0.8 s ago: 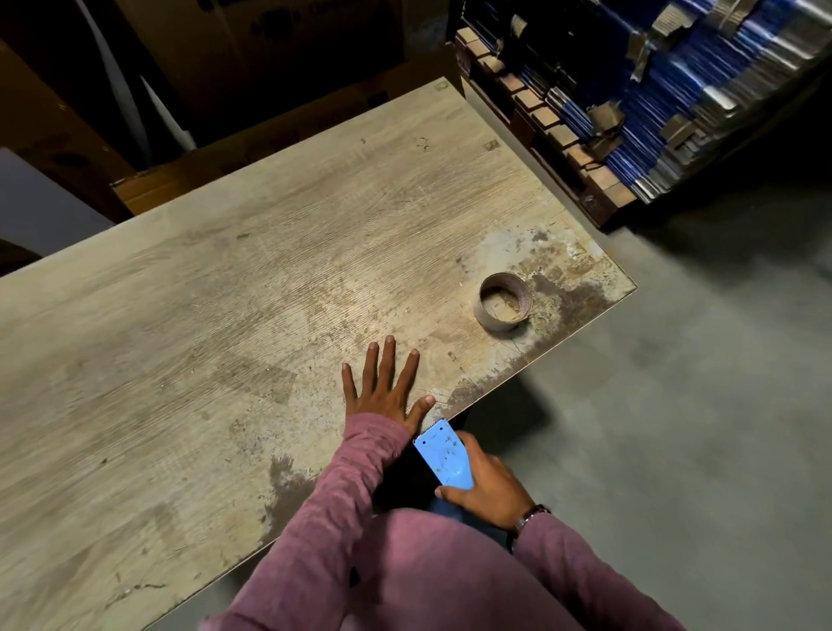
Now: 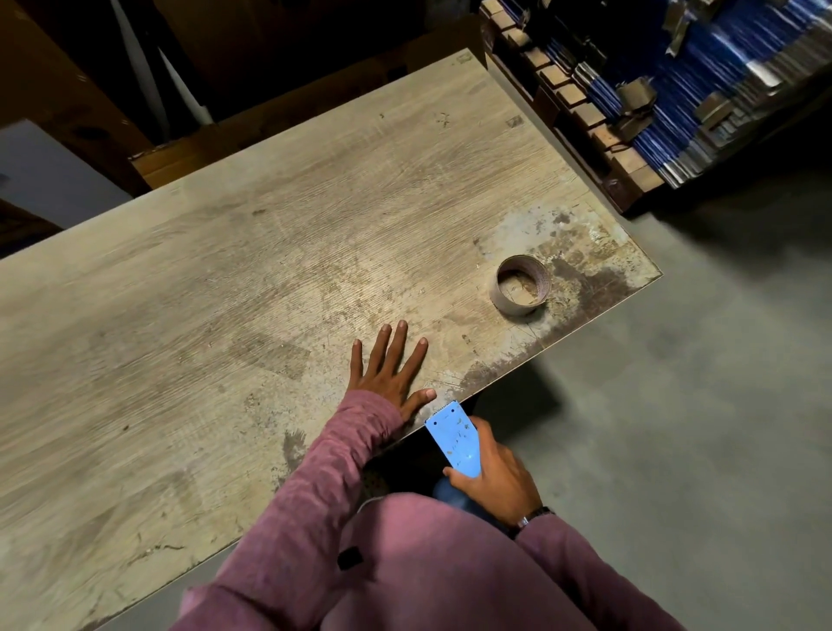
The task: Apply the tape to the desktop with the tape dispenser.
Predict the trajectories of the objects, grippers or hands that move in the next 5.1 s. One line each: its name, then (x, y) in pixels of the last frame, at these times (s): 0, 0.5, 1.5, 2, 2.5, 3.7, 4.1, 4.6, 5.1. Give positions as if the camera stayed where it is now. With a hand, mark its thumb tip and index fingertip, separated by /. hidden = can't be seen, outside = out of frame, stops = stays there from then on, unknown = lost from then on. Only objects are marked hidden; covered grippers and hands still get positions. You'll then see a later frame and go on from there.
blue tape dispenser with tape roll: (460, 446) (466, 458) (463, 455) (466, 455) (480, 478) (386, 436) (389, 381) (388, 308) (388, 297)
left hand: (433, 388)/(422, 336) (432, 388)/(422, 337) (433, 388)/(421, 336) (434, 388)/(422, 337) (433, 389)/(422, 337) (342, 380)/(341, 380) (337, 358)/(334, 364) (334, 298)/(327, 305) (336, 296)/(331, 303)
right hand: (445, 470)/(465, 421) (450, 482)/(473, 434) (445, 477)/(477, 449) (448, 468)/(483, 444) (453, 477)/(483, 466) (363, 400)/(368, 421) (371, 346)/(368, 358) (366, 283)/(376, 298) (363, 275)/(372, 285)

